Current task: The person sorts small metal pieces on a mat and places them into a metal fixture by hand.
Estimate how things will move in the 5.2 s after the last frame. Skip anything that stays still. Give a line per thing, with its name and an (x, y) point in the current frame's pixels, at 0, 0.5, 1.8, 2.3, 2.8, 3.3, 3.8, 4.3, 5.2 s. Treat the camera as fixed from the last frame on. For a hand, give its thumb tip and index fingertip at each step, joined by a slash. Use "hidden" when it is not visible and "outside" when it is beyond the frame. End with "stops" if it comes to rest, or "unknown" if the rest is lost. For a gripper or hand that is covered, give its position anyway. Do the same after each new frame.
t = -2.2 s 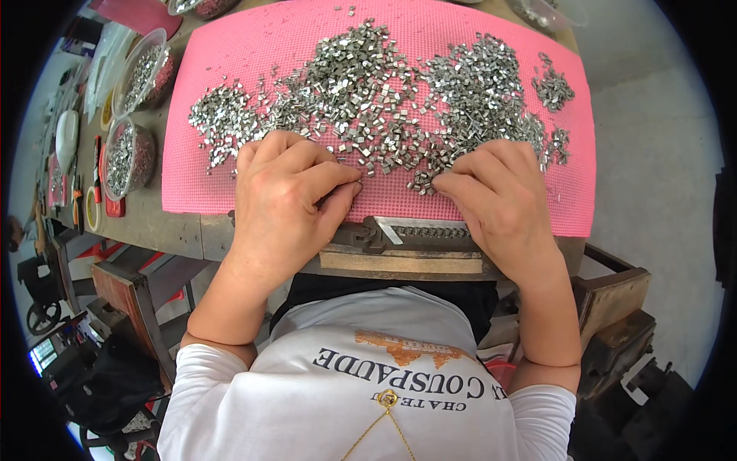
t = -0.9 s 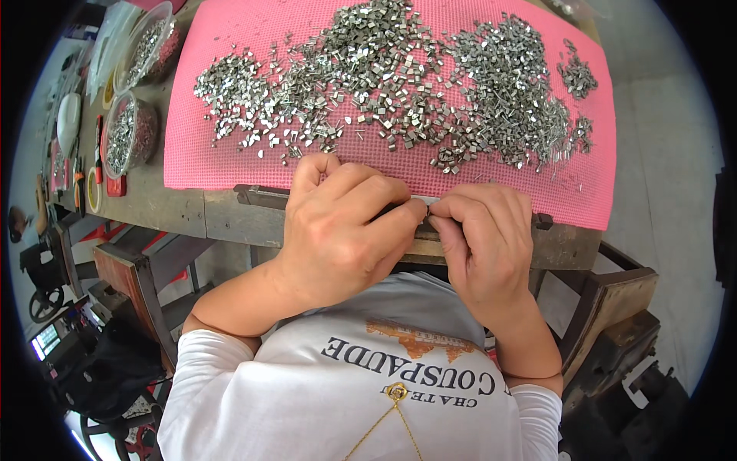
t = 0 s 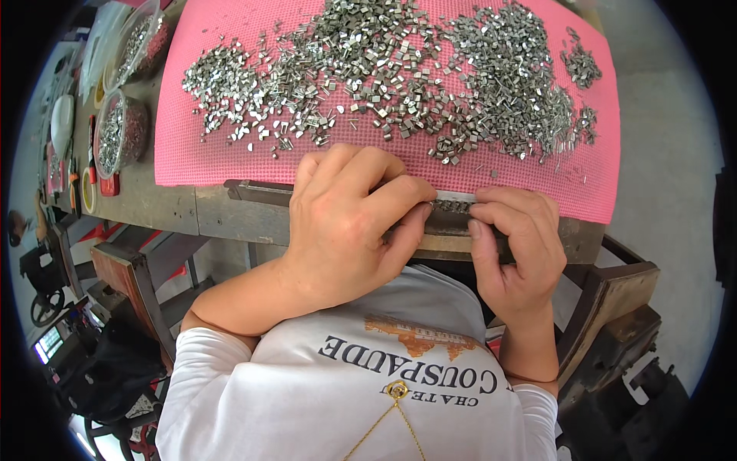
long hinged metal fixture: (438, 214) (438, 214) (402, 211) stops
left hand: (408, 208)/(425, 190) (382, 212)/(416, 158) (336, 216)/(363, 193) (337, 217)/(361, 199) (379, 132)/(411, 113) (341, 166)/(374, 159) (405, 154)/(426, 137) (404, 148)/(415, 141) (407, 162)/(420, 145)
right hand: (473, 222)/(478, 208) (434, 213)/(434, 196) (491, 231)/(505, 193) (488, 231)/(504, 196) (456, 195)/(435, 134) (506, 220)/(493, 190) (463, 183)/(456, 168) (463, 179)/(463, 166) (471, 180)/(475, 170)

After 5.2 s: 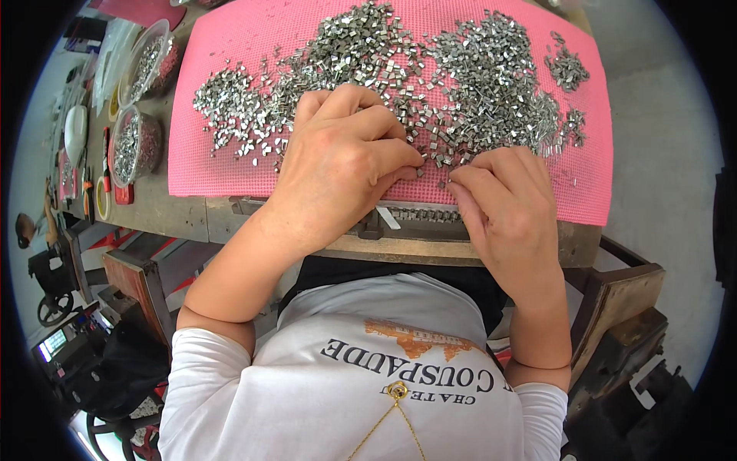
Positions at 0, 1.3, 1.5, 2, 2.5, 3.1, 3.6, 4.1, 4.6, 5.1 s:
small silver metal link: hidden hidden hidden (418, 169) (434, 215) hidden hidden hidden hidden hidden
small silver metal link: hidden (442, 183) (443, 186) (453, 182) (439, 216) hidden hidden hidden hidden hidden
right hand: (459, 189)/(462, 178) (455, 182)/(454, 172) (457, 185)/(453, 172) (462, 187)/(459, 177) (447, 223)/(449, 208) (471, 197)/(474, 182) (461, 187)/(453, 172) (466, 186)/(465, 170) (458, 170)/(453, 157) (461, 168)/(454, 155)

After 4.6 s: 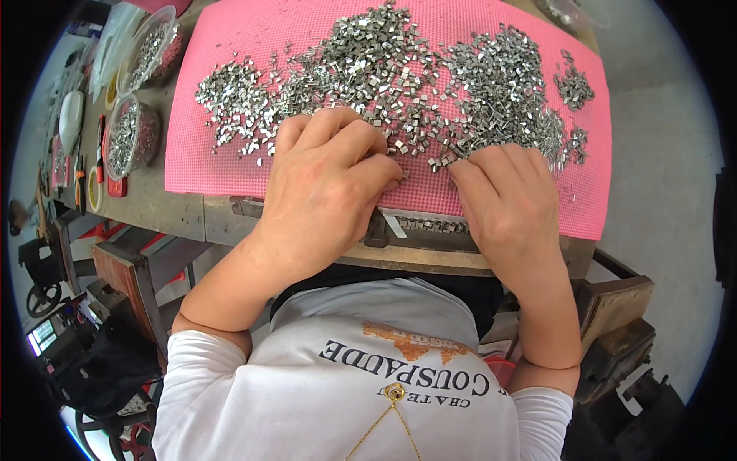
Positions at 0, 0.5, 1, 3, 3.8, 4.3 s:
left hand: (383, 184)/(389, 174) (385, 184)/(392, 169) (390, 180)/(398, 169) (436, 234)/(453, 225) (426, 228)/(450, 210) (425, 231)/(443, 203)
right hand: (463, 181)/(459, 168) (466, 179)/(461, 166) (467, 181)/(468, 174) (477, 235)/(483, 223) (508, 221)/(513, 211) (489, 207)/(490, 199)

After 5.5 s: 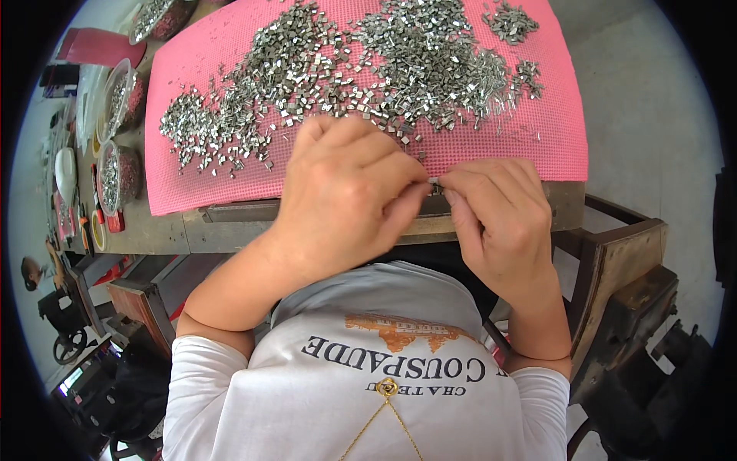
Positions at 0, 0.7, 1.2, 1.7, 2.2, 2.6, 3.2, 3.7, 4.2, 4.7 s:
long hinged metal fixture: (431, 201) (431, 201) (339, 207) (340, 204) (458, 198) (432, 194) (437, 201) (430, 202) stops
left hand: (407, 187)/(412, 176) (402, 207)/(419, 171) (270, 218)/(263, 193) (227, 215)/(207, 193) (428, 236)/(483, 228) (399, 204)/(406, 177) (404, 205)/(423, 178) (447, 138)/(458, 134) (442, 126)/(454, 112) (437, 135)/(445, 130)
right hand: (456, 197)/(453, 182) (451, 195)/(451, 183) (436, 189)/(440, 180) (428, 189)/(433, 174) (479, 205)/(507, 162) (468, 225)/(494, 175) (468, 218)/(479, 198) (537, 88)/(533, 77) (567, 120)/(569, 111) (543, 159)/(546, 150)

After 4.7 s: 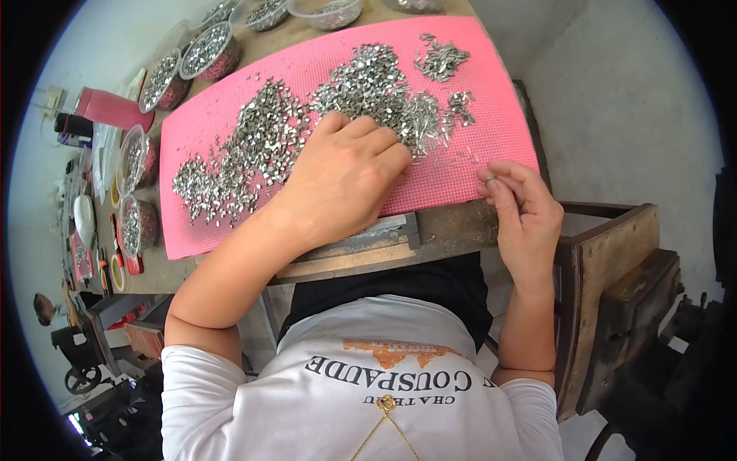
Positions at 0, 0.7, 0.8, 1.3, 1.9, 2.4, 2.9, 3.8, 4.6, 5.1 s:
left hand: (388, 176)/(392, 171) (365, 228)/(366, 221) (364, 235)/(365, 225) (359, 235)/(363, 229) (360, 244)/(368, 230) (366, 233)/(371, 214) (382, 172)/(385, 166) (393, 188)/(396, 181) (360, 230)/(359, 221) (363, 234)/(367, 227)
right hand: (489, 177)/(490, 168) (409, 224)/(404, 218) (407, 227)/(402, 219) (405, 230)/(401, 222) (409, 244)/(397, 224) (424, 164)/(419, 154) (416, 159)/(416, 151) (442, 205)/(437, 195) (397, 233)/(391, 225) (437, 216)/(429, 204)

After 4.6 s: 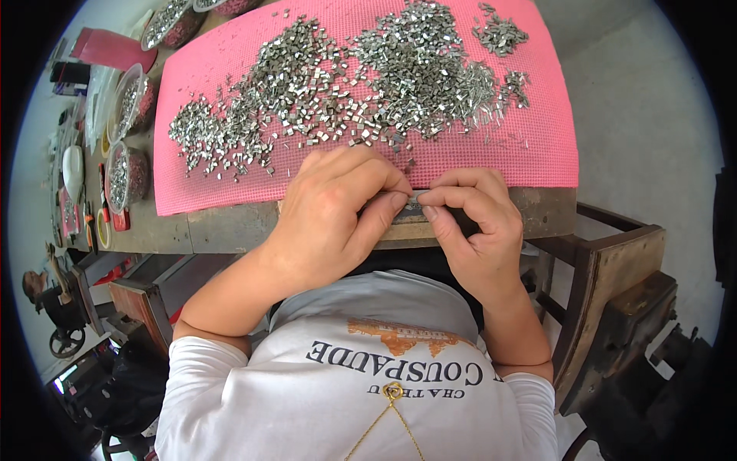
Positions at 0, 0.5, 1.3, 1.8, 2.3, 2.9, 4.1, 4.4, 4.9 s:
long hinged metal fixture: (412, 207) (412, 207) (412, 207) (412, 207) (412, 207) (412, 207) (378, 208) (296, 213) (296, 213)
left hand: (392, 201)/(393, 190) (393, 205)/(401, 198) (393, 204)/(396, 199) (388, 206)/(403, 199) (396, 206)/(406, 199) (396, 199)/(404, 193) (246, 174)/(233, 159) (251, 159)/(236, 144) (261, 178)/(259, 161)
right hand: (430, 209)/(427, 200) (477, 197)/(472, 184) (476, 217)/(481, 207) (453, 148)/(478, 135) (475, 172)/(491, 165) (479, 174)/(491, 166) (437, 231)/(450, 182) (316, 186)/(281, 164) (344, 177)/(310, 166)

